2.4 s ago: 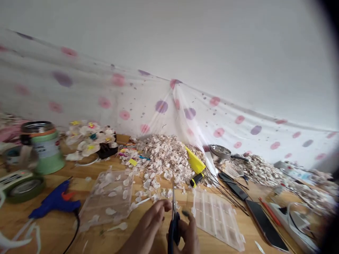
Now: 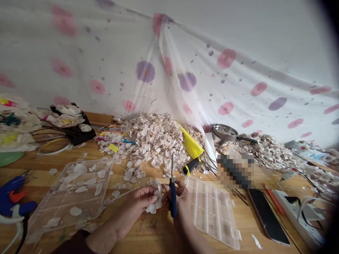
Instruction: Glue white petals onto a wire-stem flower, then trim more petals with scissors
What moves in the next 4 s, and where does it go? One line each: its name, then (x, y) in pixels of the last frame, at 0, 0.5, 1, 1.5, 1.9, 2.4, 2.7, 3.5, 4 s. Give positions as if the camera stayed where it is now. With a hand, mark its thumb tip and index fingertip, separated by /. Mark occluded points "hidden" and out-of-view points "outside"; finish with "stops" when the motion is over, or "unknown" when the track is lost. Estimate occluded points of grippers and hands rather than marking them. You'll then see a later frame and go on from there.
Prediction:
blue-handled scissors: (173, 187) (171, 186) (175, 185) (176, 184) (171, 186) (173, 187) (169, 189) (164, 193) (159, 199)
white papery petal: (154, 197) (157, 196) (154, 198) (149, 197) (152, 200) (158, 198) (153, 193) (144, 187) (136, 176)
right hand: (165, 186)/(170, 182) (162, 186)/(167, 183) (165, 184)/(171, 182) (169, 182)/(177, 178) (162, 188)/(171, 181) (161, 188)/(171, 182) (157, 191)/(166, 183) (153, 196)/(162, 187) (151, 215)/(154, 195)

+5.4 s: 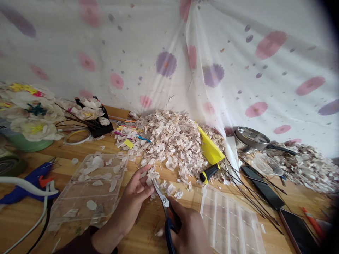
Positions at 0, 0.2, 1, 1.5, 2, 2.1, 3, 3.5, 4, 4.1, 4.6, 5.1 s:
blue-handled scissors: (167, 211) (168, 211) (172, 208) (173, 212) (168, 212) (168, 212) (168, 213) (168, 213) (169, 211) (168, 211) (165, 219) (167, 220)
white papery petal: (151, 179) (152, 178) (153, 178) (152, 183) (156, 183) (158, 184) (158, 183) (155, 183) (153, 179) (153, 177) (148, 178) (150, 179)
left hand: (155, 181)/(150, 166) (156, 182)/(151, 166) (156, 182)/(152, 168) (153, 179)/(149, 166) (155, 181)/(152, 167) (157, 184)/(154, 169) (157, 184)/(155, 170) (157, 183)/(153, 176) (153, 178)/(150, 174) (152, 177)/(149, 174) (152, 178)/(145, 165) (154, 179)/(148, 165)
right hand: (162, 224)/(160, 209) (166, 224)/(161, 210) (166, 220)/(168, 216) (161, 229)/(166, 217) (157, 235)/(161, 216) (157, 235)/(160, 216) unknown

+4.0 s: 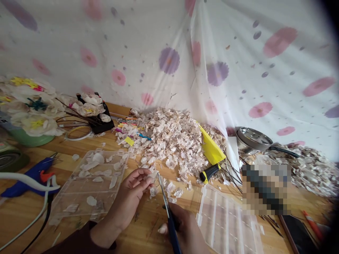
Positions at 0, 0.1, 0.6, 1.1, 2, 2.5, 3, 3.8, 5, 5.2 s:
blue-handled scissors: (168, 210) (167, 210) (165, 217) (166, 219) (166, 213) (166, 210) (168, 209) (167, 211) (173, 209) (177, 210)
left hand: (153, 177)/(150, 173) (152, 176)/(149, 172) (152, 176)/(145, 163) (154, 178)/(148, 163) (156, 180)/(152, 166) (155, 177)/(147, 164) (154, 177)/(150, 162) (156, 181)/(151, 161) (156, 181)/(152, 163) (156, 183)/(152, 164)
right hand: (155, 226)/(159, 221) (154, 228)/(161, 225) (155, 242)/(157, 234) (158, 242)/(157, 230) (164, 237)/(158, 215) (157, 232)/(155, 221) (155, 241)/(161, 215) (156, 238)/(161, 227) (162, 223)/(164, 217) (161, 229)/(167, 215)

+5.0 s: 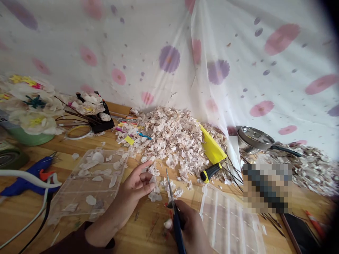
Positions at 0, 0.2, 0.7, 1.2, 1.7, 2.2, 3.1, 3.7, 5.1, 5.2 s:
blue-handled scissors: (174, 208) (177, 210) (189, 210) (187, 208) (190, 205) (189, 202) (191, 204) (177, 212) (166, 209) (166, 209)
white papery petal: (154, 181) (154, 182) (167, 211) (167, 209) (167, 209) (163, 200) (170, 206) (159, 188) (156, 186) (155, 187)
left hand: (156, 180)/(152, 162) (156, 181)/(152, 163) (171, 211)/(170, 182) (172, 208)/(171, 183) (170, 208)/(170, 182) (164, 192)/(164, 179) (175, 212)/(174, 199) (161, 185)/(157, 184) (159, 187)/(154, 181) (159, 186)/(154, 180)
right hand: (162, 222)/(164, 217) (161, 228)/(168, 214) (173, 205)/(181, 198) (171, 208)/(178, 197) (172, 207)/(180, 196) (176, 203)/(180, 193) (174, 204)/(182, 193) (163, 226)/(171, 206) (163, 221)/(166, 195) (162, 222)/(165, 195)

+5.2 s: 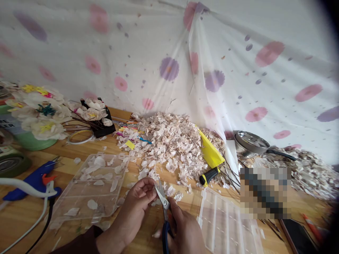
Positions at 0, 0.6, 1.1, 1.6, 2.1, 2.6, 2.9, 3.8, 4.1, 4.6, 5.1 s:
blue-handled scissors: (166, 213) (167, 213) (168, 214) (169, 216) (181, 213) (181, 215) (185, 213) (164, 217) stops
white papery petal: (156, 190) (157, 190) (157, 190) (155, 193) (157, 198) (161, 218) (165, 209) (155, 191) (155, 188) (154, 187) (152, 185)
left hand: (160, 189)/(155, 184) (160, 189)/(154, 184) (160, 190)/(156, 189) (158, 191)/(155, 187) (160, 201)/(159, 193) (167, 224)/(171, 200) (168, 212)/(169, 192) (156, 190)/(155, 174) (157, 189)/(154, 173) (157, 189)/(155, 172) (155, 187)/(153, 168)
right hand: (162, 226)/(165, 199) (167, 220)/(165, 203) (163, 229)/(161, 206) (163, 229)/(161, 215) (169, 221)/(170, 213) (166, 217)/(171, 204) (169, 212)/(177, 199) (153, 232)/(161, 209) (153, 233)/(159, 210) (152, 232)/(158, 210) (155, 232)/(158, 213)

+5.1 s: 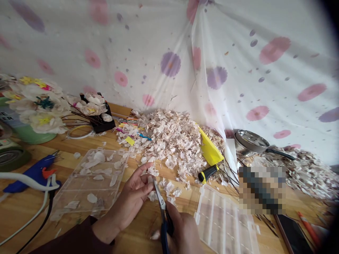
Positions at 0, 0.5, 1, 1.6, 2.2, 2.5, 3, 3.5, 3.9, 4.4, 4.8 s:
blue-handled scissors: (163, 211) (164, 213) (178, 208) (185, 204) (190, 202) (191, 201) (186, 202) (171, 211) (168, 210) (164, 209) (164, 210)
white papery petal: (151, 180) (149, 179) (153, 181) (165, 199) (171, 205) (172, 203) (165, 202) (156, 191) (156, 182) (156, 185) (155, 185)
left hand: (154, 182)/(152, 164) (152, 180)/(150, 159) (155, 181)/(153, 162) (164, 195)/(166, 181) (168, 199)/(168, 199) (167, 194)/(164, 207) (167, 199)/(164, 202) (160, 187)/(157, 184) (158, 182)/(156, 177) (158, 184)/(157, 182) (159, 183)/(156, 182)
right hand: (153, 226)/(157, 208) (155, 228)/(157, 215) (167, 212)/(166, 205) (170, 200)/(177, 193) (175, 199)/(182, 192) (177, 197)/(183, 192) (177, 198)/(175, 196) (160, 223)/(165, 215) (158, 224)/(164, 211) (158, 222)/(160, 206) (157, 220)/(159, 205)

